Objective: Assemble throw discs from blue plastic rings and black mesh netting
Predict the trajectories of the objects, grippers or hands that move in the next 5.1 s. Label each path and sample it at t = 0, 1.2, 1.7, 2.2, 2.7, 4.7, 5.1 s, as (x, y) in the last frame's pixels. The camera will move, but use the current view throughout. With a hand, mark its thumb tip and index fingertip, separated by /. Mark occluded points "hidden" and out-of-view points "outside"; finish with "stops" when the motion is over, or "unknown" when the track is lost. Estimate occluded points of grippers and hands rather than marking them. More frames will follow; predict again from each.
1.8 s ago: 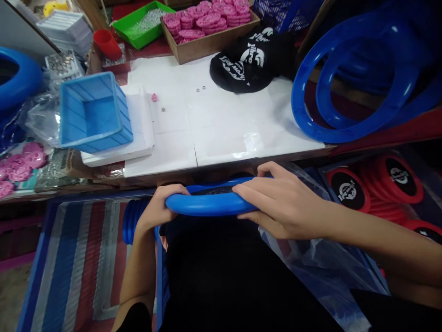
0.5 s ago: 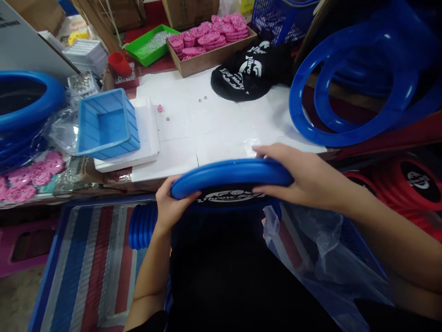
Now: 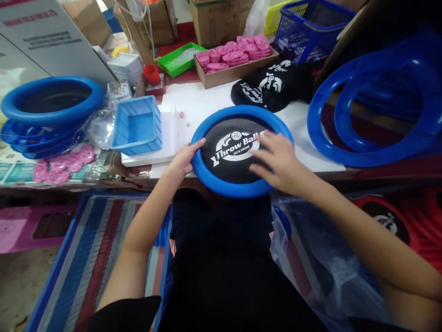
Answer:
blue throw disc with black mesh: (240, 150) (242, 146) (250, 153) (254, 166) (256, 160) (224, 149) (226, 150)
pair of blue plastic ring halves: hidden hidden hidden hidden hidden outside (389, 49)
left hand: (208, 138)/(206, 139) (219, 160)/(222, 155) (241, 194)/(228, 165) (250, 200)/(233, 176) (257, 199)/(237, 175) (214, 185)/(211, 190) (226, 185)/(227, 196)
right hand: (251, 167)/(245, 155) (267, 157)/(249, 142) (318, 186)/(292, 158) (332, 196)/(296, 172) (325, 200)/(290, 174) outside (359, 98)/(348, 76)

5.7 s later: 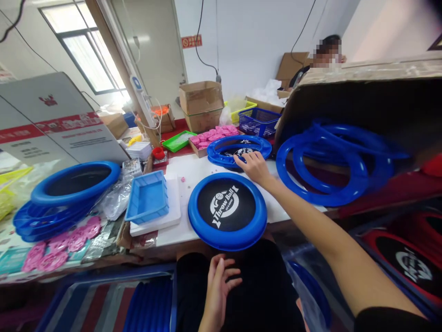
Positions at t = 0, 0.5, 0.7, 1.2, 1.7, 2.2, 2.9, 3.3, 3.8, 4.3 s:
blue throw disc with black mesh: (227, 209) (228, 209) (226, 216) (233, 217) (235, 221) (229, 236) (239, 239) (239, 242) (236, 236) (237, 231)
left hand: (222, 256)/(225, 256) (229, 236)/(223, 231) (223, 244)/(218, 239) (228, 243)/(224, 234) (244, 239)/(240, 222) (263, 271)/(244, 240) (282, 284)/(261, 260) (255, 274)/(253, 252) (236, 273)/(229, 271) (233, 274)/(222, 257)
right hand: (244, 163)/(234, 156) (253, 170)/(243, 157) (257, 173)/(248, 161) (257, 251)/(237, 233) (264, 220)/(241, 207) (292, 265)/(264, 253) (307, 280)/(279, 265) (297, 283)/(271, 275) (271, 272)/(266, 257) (273, 261)/(274, 256)

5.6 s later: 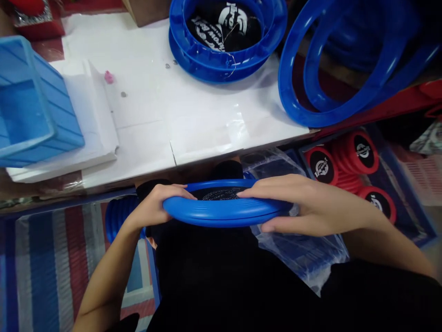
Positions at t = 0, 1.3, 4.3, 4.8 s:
blue throw disc with black mesh: (227, 203) (220, 210) (153, 214) (155, 209)
left hand: (183, 209)/(196, 204) (187, 218)/(201, 209) (204, 224)/(213, 209) (204, 220)/(210, 204)
right hand: (262, 229)/(237, 200) (226, 237)/(227, 215) unknown

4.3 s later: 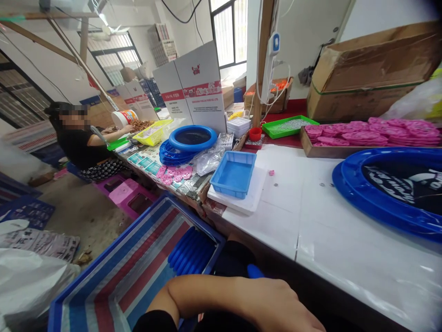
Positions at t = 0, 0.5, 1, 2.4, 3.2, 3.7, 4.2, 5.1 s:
blue throw disc with black mesh: (254, 274) (260, 272) outside outside outside outside outside outside
left hand: outside outside outside/(315, 328) outside outside outside outside outside

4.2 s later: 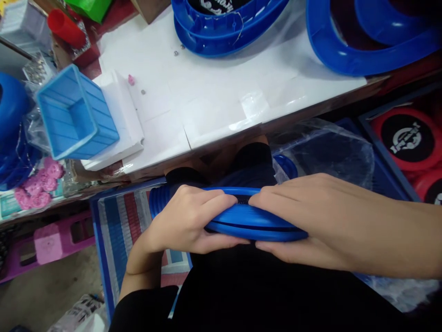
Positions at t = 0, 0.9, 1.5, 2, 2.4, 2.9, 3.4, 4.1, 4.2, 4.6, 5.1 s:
blue throw disc with black mesh: (245, 216) (229, 210) (216, 197) (218, 201) (217, 197) (221, 186) (221, 194) (224, 181) (232, 182) (236, 194) (224, 179)
left hand: (250, 248)/(238, 211) (234, 235)/(227, 211) (222, 218)/(218, 203) (215, 226)/(215, 202) (217, 221)/(218, 193) (223, 210)/(220, 185) (227, 215)/(224, 191) (219, 206)/(221, 178) (206, 207)/(208, 178) (218, 217)/(214, 187) (213, 197)/(221, 177)
right hand: (266, 235)/(265, 227) (241, 228)/(241, 212) (235, 210)/(227, 201) (227, 226)/(216, 213) (224, 214)/(230, 204) (225, 204)/(224, 194) (237, 198)/(233, 191) (247, 196)/(235, 180) (253, 203)/(237, 184) (249, 211)/(239, 201) (235, 200)/(226, 177)

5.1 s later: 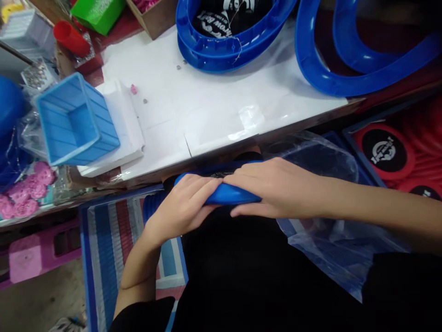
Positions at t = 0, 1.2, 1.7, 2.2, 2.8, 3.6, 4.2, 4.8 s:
blue throw disc with black mesh: (224, 187) (224, 193) (221, 196) (213, 192) (218, 186) (216, 152) (211, 125) (228, 169)
left hand: (214, 205)/(222, 185) (214, 216)/(218, 187) (220, 220)/(226, 194) (199, 214)/(198, 187) (197, 199)/(194, 177) (188, 99)/(177, 117) (156, 83)/(157, 105) (192, 174)/(174, 128)
right hand: (236, 208)/(226, 185) (233, 214)/(226, 194) (223, 218)/(224, 199) (231, 203)/(221, 189) (236, 198)/(234, 174) (233, 77)/(238, 103) (268, 106)/(257, 108) (323, 143)/(303, 131)

